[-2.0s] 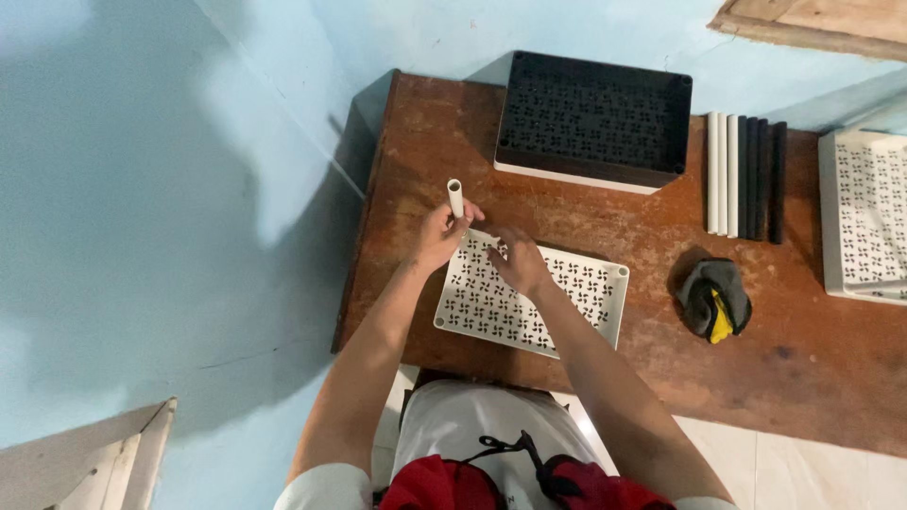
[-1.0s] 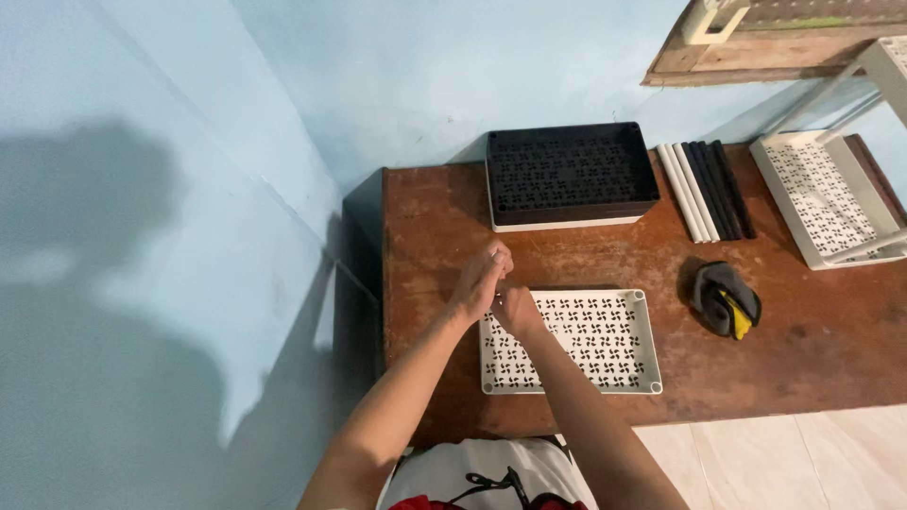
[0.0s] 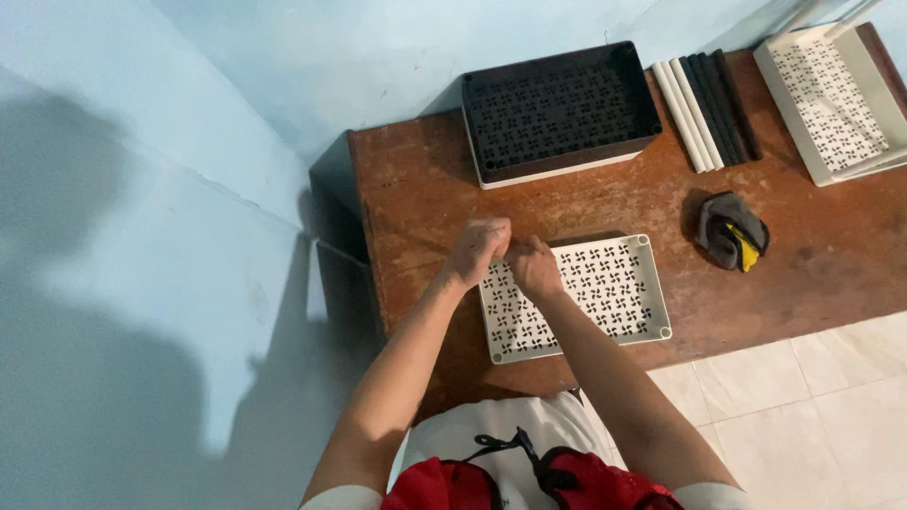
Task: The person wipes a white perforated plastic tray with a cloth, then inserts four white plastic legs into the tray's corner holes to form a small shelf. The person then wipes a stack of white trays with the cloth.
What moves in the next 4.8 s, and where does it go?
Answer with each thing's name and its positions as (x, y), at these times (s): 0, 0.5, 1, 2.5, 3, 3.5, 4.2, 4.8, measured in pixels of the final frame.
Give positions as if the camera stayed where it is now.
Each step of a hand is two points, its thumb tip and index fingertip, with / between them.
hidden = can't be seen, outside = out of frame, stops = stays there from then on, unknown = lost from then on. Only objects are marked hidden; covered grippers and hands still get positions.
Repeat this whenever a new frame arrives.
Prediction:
white plastic leg: (495, 254) (487, 230) (493, 245) (468, 243) (472, 233) (473, 238) (467, 222) (472, 222)
white perforated plastic tray: (574, 297) (569, 295) (572, 295) (558, 299) (559, 296) (562, 299) (558, 287) (559, 291)
left hand: (500, 230)/(491, 250) (511, 214)/(491, 236) (497, 215)/(497, 234) (490, 225)/(475, 251) (492, 223)/(479, 240) (496, 226)/(478, 251) (483, 208)/(475, 231) (494, 212)/(479, 228)
right hand: (516, 261)/(506, 258) (511, 255)/(505, 256) (486, 264)/(491, 249) (510, 260)/(502, 244) (516, 255)/(507, 243) (517, 257)/(509, 246) (491, 307)/(506, 259) (490, 306)/(507, 260)

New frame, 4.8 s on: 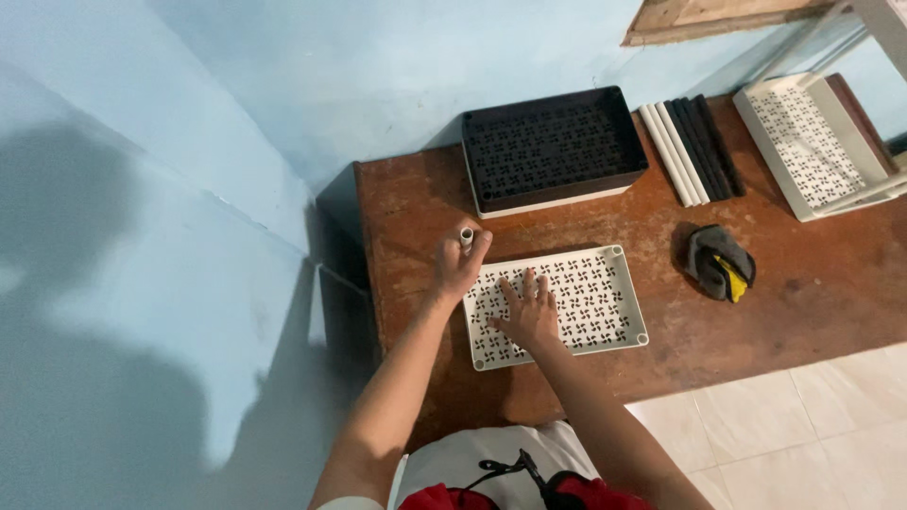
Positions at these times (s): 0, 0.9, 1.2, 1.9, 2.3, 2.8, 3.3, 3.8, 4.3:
white plastic leg: (466, 242) (470, 252) (472, 237) (466, 251) (472, 242) (463, 246) (464, 247) (449, 253) (449, 253)
left hand: (486, 232)/(473, 247) (443, 242)/(462, 229) (477, 312)/(456, 273) (482, 318)/(460, 275) (472, 264)/(455, 226) (468, 224)/(468, 250) (470, 222)/(468, 247) (524, 274)/(530, 274) (623, 231)/(626, 230)
right hand: (487, 324)/(503, 278) (499, 298)/(513, 270) (454, 242)/(459, 225) (452, 228)/(478, 252) (481, 266)/(490, 247) (482, 321)/(505, 270) (482, 317)/(505, 266) (534, 303)/(533, 281) (663, 241)/(663, 227)

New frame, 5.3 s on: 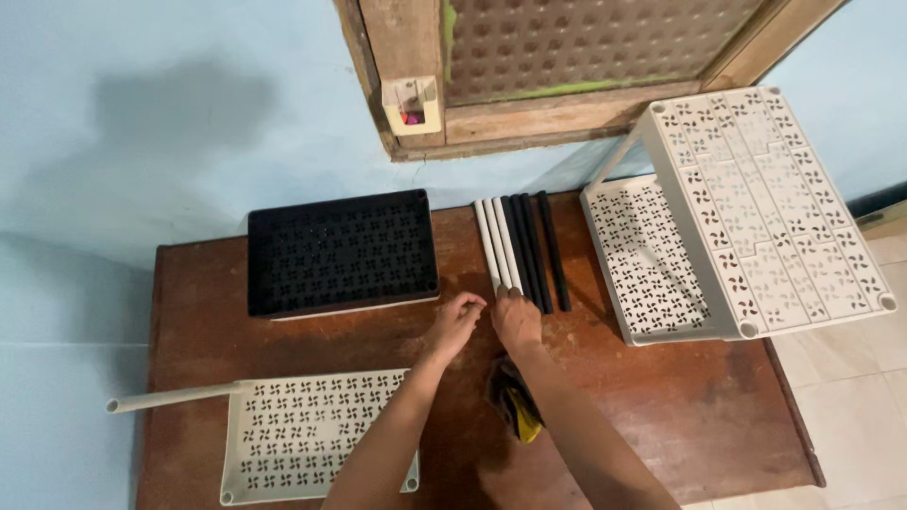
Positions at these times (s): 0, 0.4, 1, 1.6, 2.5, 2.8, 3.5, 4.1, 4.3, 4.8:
white plastic leg: (488, 246) (488, 260) (405, 360) (420, 399) (384, 375) (383, 375) (391, 384) (395, 401) (398, 398) (388, 381)
left hand: (478, 306)/(482, 305) (480, 298)/(478, 281) (321, 300)/(350, 331) (358, 417)/(373, 404) (393, 375)/(403, 356) (399, 378)/(404, 363) (355, 369)/(376, 349) (430, 401)/(407, 409) (435, 401)/(407, 409) (426, 361)/(402, 373)
right hand: (497, 304)/(504, 299) (492, 325)/(501, 304) (457, 394)/(454, 384) (461, 364)/(464, 363) (365, 387)/(384, 374) (370, 388)/(385, 376) (388, 388)/(391, 377) (375, 369)/(382, 345) (393, 355)/(400, 333) (412, 388)/(424, 368)

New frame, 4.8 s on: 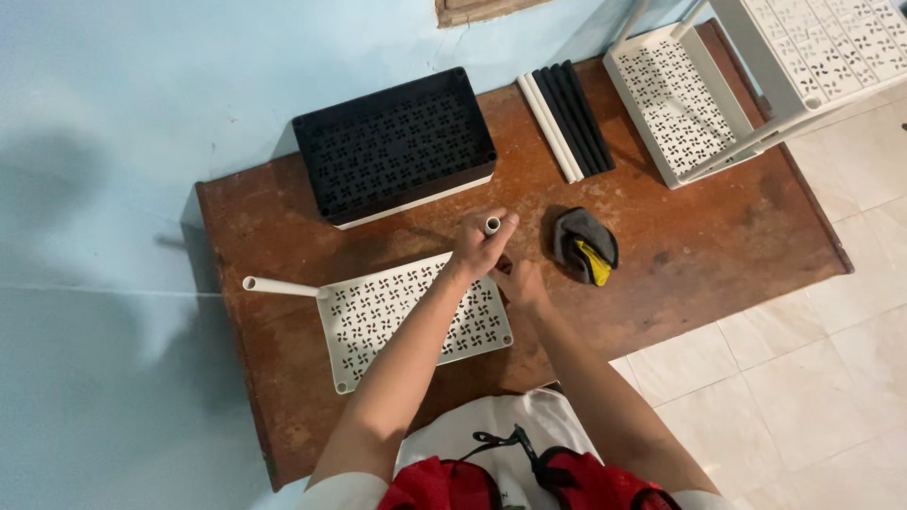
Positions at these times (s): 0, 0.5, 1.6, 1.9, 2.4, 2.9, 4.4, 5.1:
white plastic leg: (283, 288) (283, 288) (283, 288) (283, 288) (283, 288) (297, 273) (303, 274) (307, 269)
white plastic leg: (489, 237) (489, 234) (493, 231) (497, 239) (504, 223) (498, 207) (492, 221) (513, 204)
white perforated plastic tray: (414, 319) (411, 322) (416, 319) (416, 320) (427, 301) stops
left hand: (516, 215)/(492, 236) (510, 230)/(502, 238) (428, 277)/(421, 245) (434, 273)/(427, 243) (380, 271)/(357, 250) (298, 240)/(299, 244) (293, 246)/(306, 263) (330, 243)/(332, 269)
right hand: (488, 266)/(493, 249) (486, 271)/(488, 259) (470, 221)/(480, 232) (478, 223)/(488, 244) (491, 207)/(496, 218) (490, 169)/(500, 194) (515, 176)/(516, 202) (490, 194)/(498, 208)

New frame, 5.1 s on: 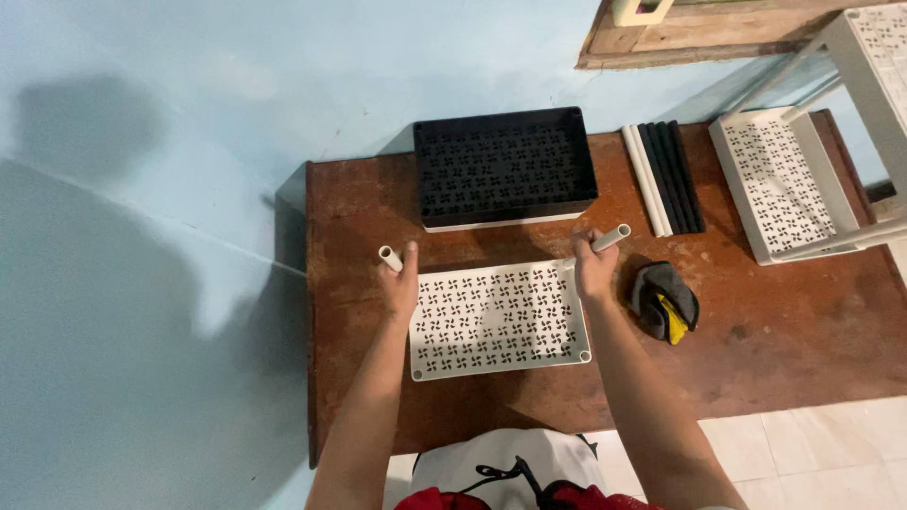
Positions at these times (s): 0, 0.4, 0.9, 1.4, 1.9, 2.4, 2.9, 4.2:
white plastic leg: (394, 262) (394, 266) (395, 271) (403, 240) stops
white plastic leg: (599, 245) (599, 243) (599, 245) (597, 248) (602, 222) stops
white plastic leg: (642, 181) (642, 181) (642, 181) (642, 181) (642, 181) (642, 181) (642, 165) (475, 292)
left hand: (414, 244)/(409, 268) (413, 257)/(406, 282) (415, 261)/(411, 284) (415, 295)/(398, 281) (591, 294)/(596, 288) (621, 219)/(622, 212) (620, 220)/(615, 210) (411, 355)/(418, 340)
right hand: (576, 232)/(581, 246) (578, 229)/(583, 252) (568, 231)/(571, 254) (560, 263)/(568, 247) (647, 244)/(652, 229) (621, 227)/(626, 212) (637, 220)/(640, 199) (505, 242)/(515, 235)

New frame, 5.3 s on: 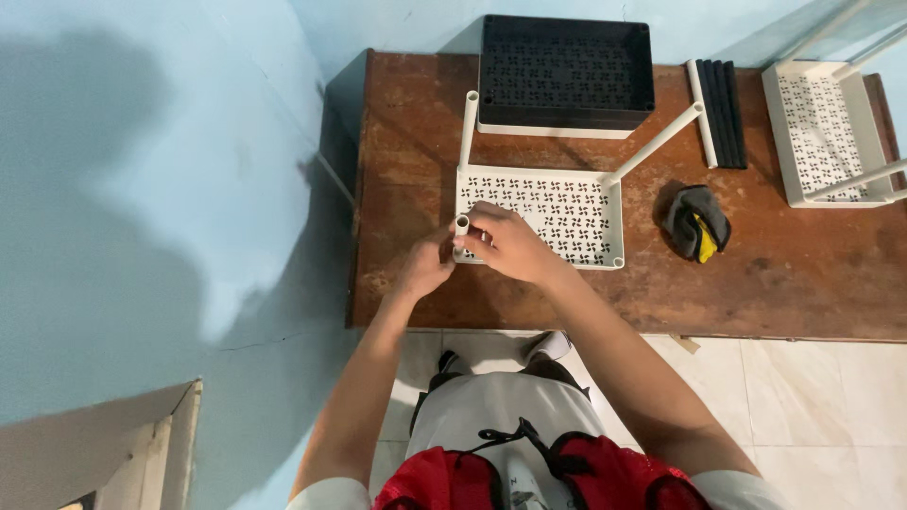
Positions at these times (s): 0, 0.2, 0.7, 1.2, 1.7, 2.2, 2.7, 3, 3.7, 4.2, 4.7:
left hand: (454, 251)/(458, 226) (444, 226)/(457, 211) (465, 221)/(470, 244) (482, 232)/(473, 249) (483, 223)/(470, 240) (483, 209)/(476, 228) (488, 214)/(479, 224) (489, 208)/(479, 228) (479, 201)/(478, 222) (487, 223)/(476, 237) (489, 218)/(478, 239)
right hand: (457, 244)/(465, 234) (465, 258)/(467, 247) (463, 262)/(465, 251) (488, 275)/(485, 266) (492, 269)/(488, 261) (495, 265)/(492, 258) (497, 262)/(492, 253) (495, 261)/(493, 250) (497, 261)/(495, 253) (498, 263)/(498, 256) (500, 265)/(500, 259)

